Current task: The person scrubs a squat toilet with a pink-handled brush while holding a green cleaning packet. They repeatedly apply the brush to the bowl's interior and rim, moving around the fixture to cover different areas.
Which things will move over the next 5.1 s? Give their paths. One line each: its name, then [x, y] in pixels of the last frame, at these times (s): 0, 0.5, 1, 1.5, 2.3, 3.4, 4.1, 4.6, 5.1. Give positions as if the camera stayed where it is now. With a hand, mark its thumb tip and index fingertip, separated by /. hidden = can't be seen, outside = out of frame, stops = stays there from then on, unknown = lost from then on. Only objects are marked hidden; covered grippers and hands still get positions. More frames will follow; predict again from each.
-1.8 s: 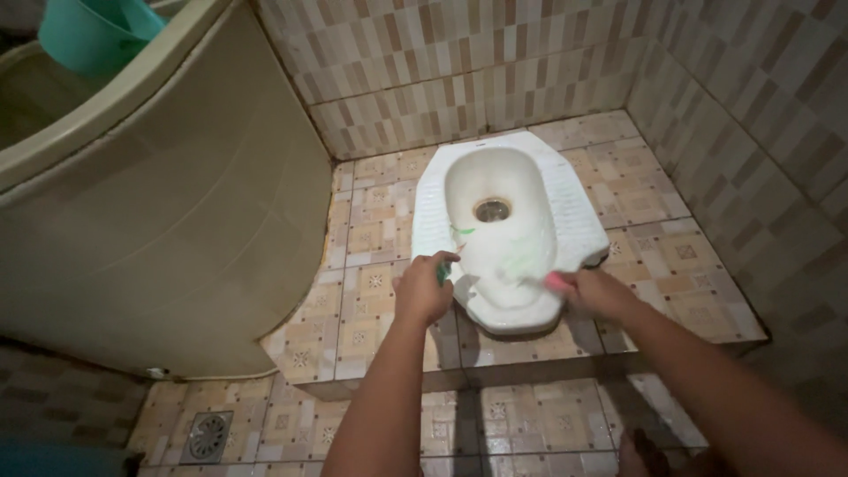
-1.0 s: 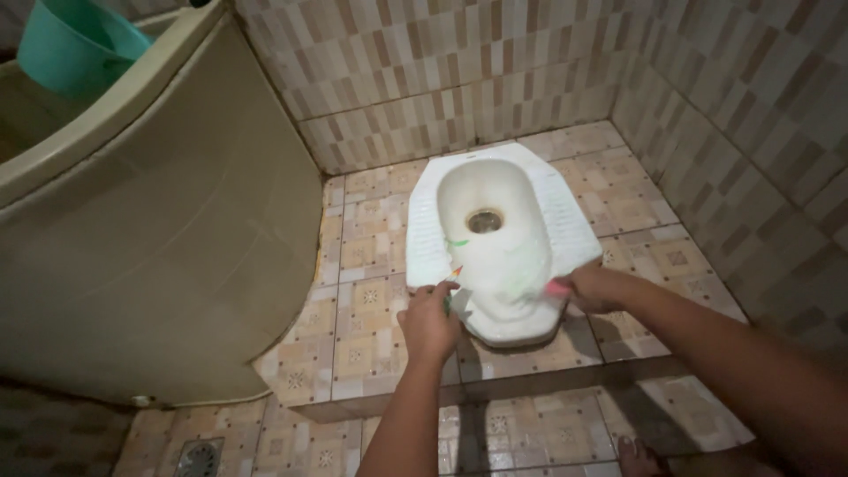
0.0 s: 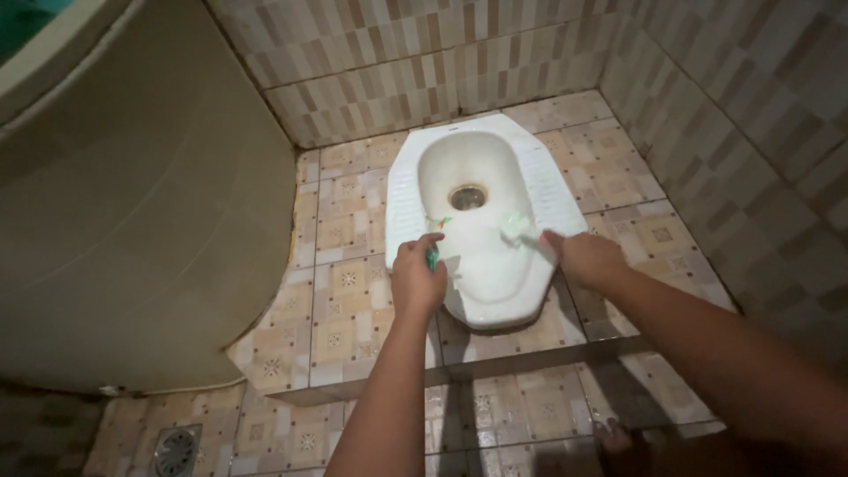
pink-handled toilet brush: [535, 240] [537, 249] [524, 266] [521, 263] [510, 259] [527, 261] [532, 245] [534, 244] [527, 265]
right hand: [554, 245]/[551, 240] [560, 253]/[553, 243] [546, 270]/[540, 263] [552, 271]/[541, 263] [533, 266]/[537, 263] [544, 257]/[540, 250] [545, 255]/[554, 252] [541, 266]/[540, 241] [542, 266]/[531, 255]

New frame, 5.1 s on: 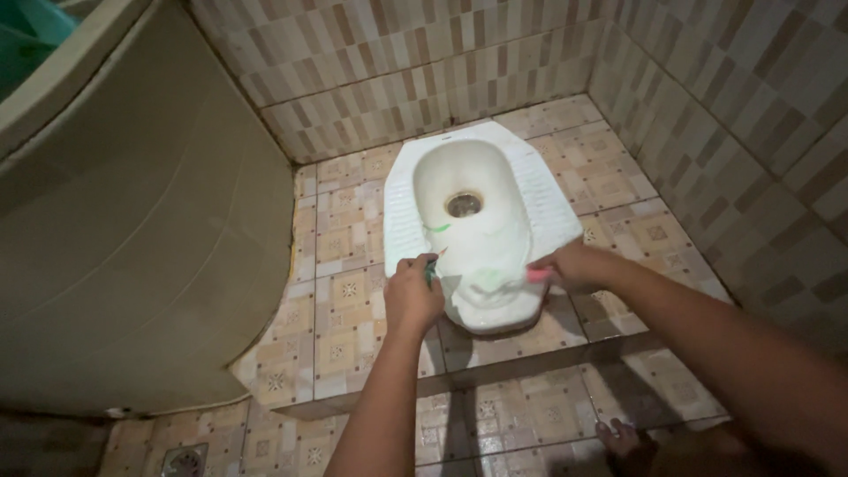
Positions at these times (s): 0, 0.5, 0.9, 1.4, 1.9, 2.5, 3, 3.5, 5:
pink-handled toilet brush: [519, 277] [521, 272] [516, 254] [497, 262] [507, 273] [529, 272] [517, 280] [530, 256] [513, 230]
right hand: [534, 277]/[523, 267] [538, 277]/[530, 268] [530, 261]/[531, 257] [523, 271]/[515, 255] [534, 275]/[532, 268] [547, 273]/[535, 261] [554, 279]/[542, 273] [544, 264]/[550, 263] [513, 235]/[522, 244]

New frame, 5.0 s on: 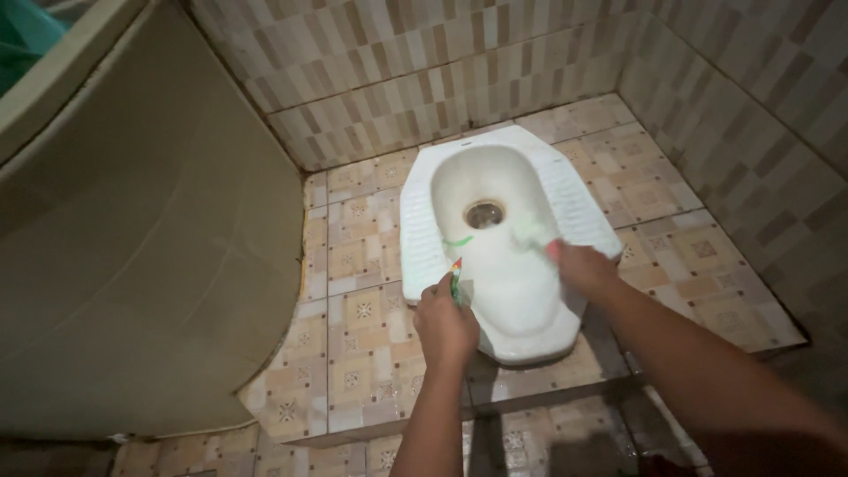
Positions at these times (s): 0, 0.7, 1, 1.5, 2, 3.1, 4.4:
pink-handled toilet brush: [543, 242] [516, 263] [544, 284] [574, 288] [565, 268] [565, 269] [552, 293]
green cleaning packet: [456, 282] [452, 279] [464, 283] [464, 296] [462, 300] [466, 310] [454, 318]
left hand: [459, 308]/[448, 273] [459, 310]/[468, 275] [469, 312]/[480, 282] [461, 330]/[476, 299] [460, 327]/[473, 298] [476, 322]/[478, 293] [466, 331]/[458, 304]
right hand: [543, 249]/[552, 257] [541, 264]/[537, 262] [573, 283]/[556, 273] [602, 298]/[591, 287] [578, 273]/[580, 273] [585, 277]/[584, 274] [596, 297]/[578, 288]

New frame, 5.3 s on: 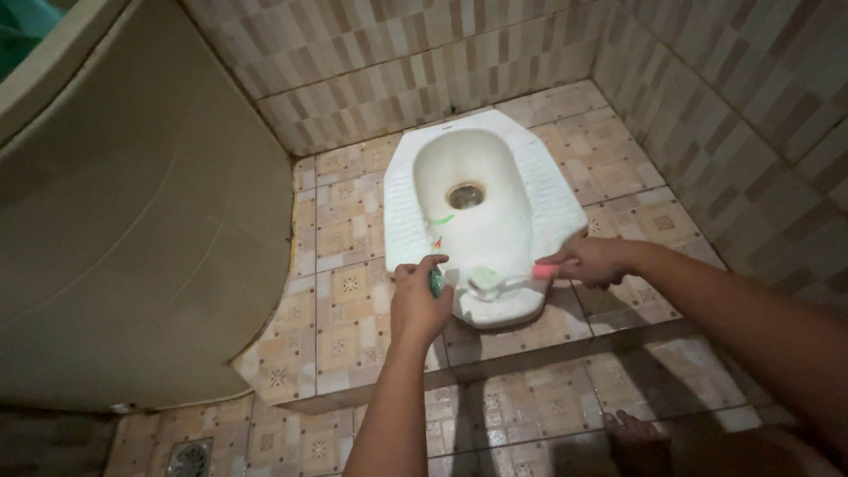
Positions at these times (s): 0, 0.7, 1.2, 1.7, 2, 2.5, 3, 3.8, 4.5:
pink-handled toilet brush: [521, 274] [527, 244] [502, 261] [517, 251] [517, 252] [537, 242] [522, 268] [536, 239] [522, 266]
right hand: [555, 271]/[550, 267] [543, 247]/[541, 238] [528, 267]/[524, 260] [527, 262]/[523, 249] [527, 257]/[529, 249] [549, 250]/[540, 235] [543, 268]/[538, 258] [560, 256]/[540, 235] [551, 268]/[540, 254]

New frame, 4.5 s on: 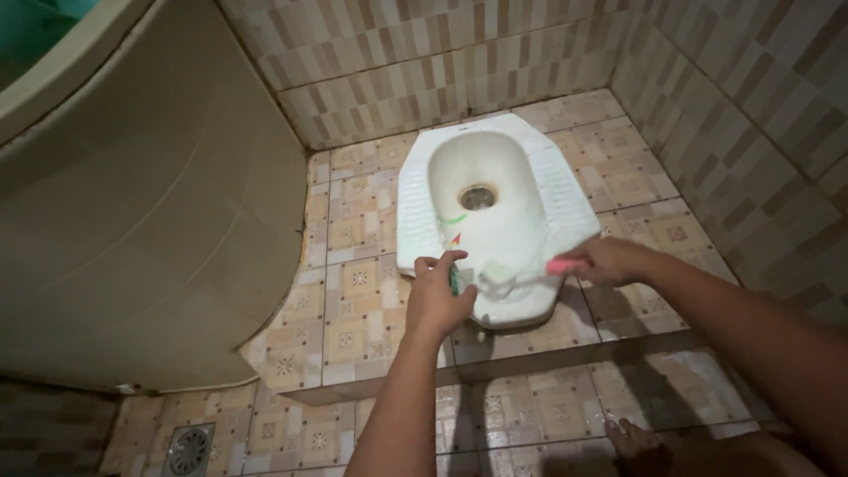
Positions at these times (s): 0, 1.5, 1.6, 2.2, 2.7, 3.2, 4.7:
pink-handled toilet brush: [535, 269] [549, 259] [555, 244] [547, 254] [547, 242] [527, 269] [547, 259]
right hand: [565, 272]/[553, 257] [572, 260]/[574, 253] [565, 250]/[565, 244] [560, 257]/[562, 256] [561, 251]/[562, 240] [553, 274]/[537, 262] [556, 260]/[560, 260]

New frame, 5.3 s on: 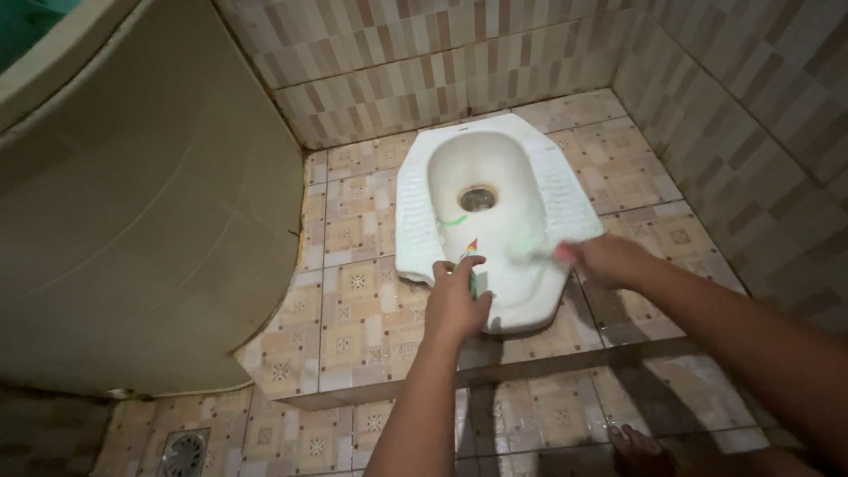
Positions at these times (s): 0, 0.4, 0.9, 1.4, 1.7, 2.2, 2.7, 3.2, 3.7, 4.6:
pink-handled toilet brush: [550, 250] [528, 274] [554, 258] [566, 238] [579, 228] [554, 261] [532, 267] [551, 258] [550, 251] [558, 238]
green cleaning packet: [470, 269] [469, 270] [467, 271] [466, 268] [466, 267] [471, 267] [472, 267] [463, 261] [456, 259] [447, 252]
left hand: [488, 296]/[479, 259] [484, 297]/[477, 259] [483, 298]/[475, 261] [484, 300]/[477, 261] [485, 298]/[477, 259] [487, 297]/[479, 258] [485, 298]/[477, 259] [487, 296]/[473, 255] [482, 297]/[468, 252] [468, 294]/[459, 249]
right hand: [558, 258]/[561, 254] [559, 275]/[551, 266] [567, 265]/[564, 258] [588, 245]/[589, 236] [604, 236]/[600, 223] [574, 261]/[577, 260] [564, 276]/[543, 261] [556, 271]/[547, 253] [577, 257]/[576, 247] [576, 244]/[576, 244]

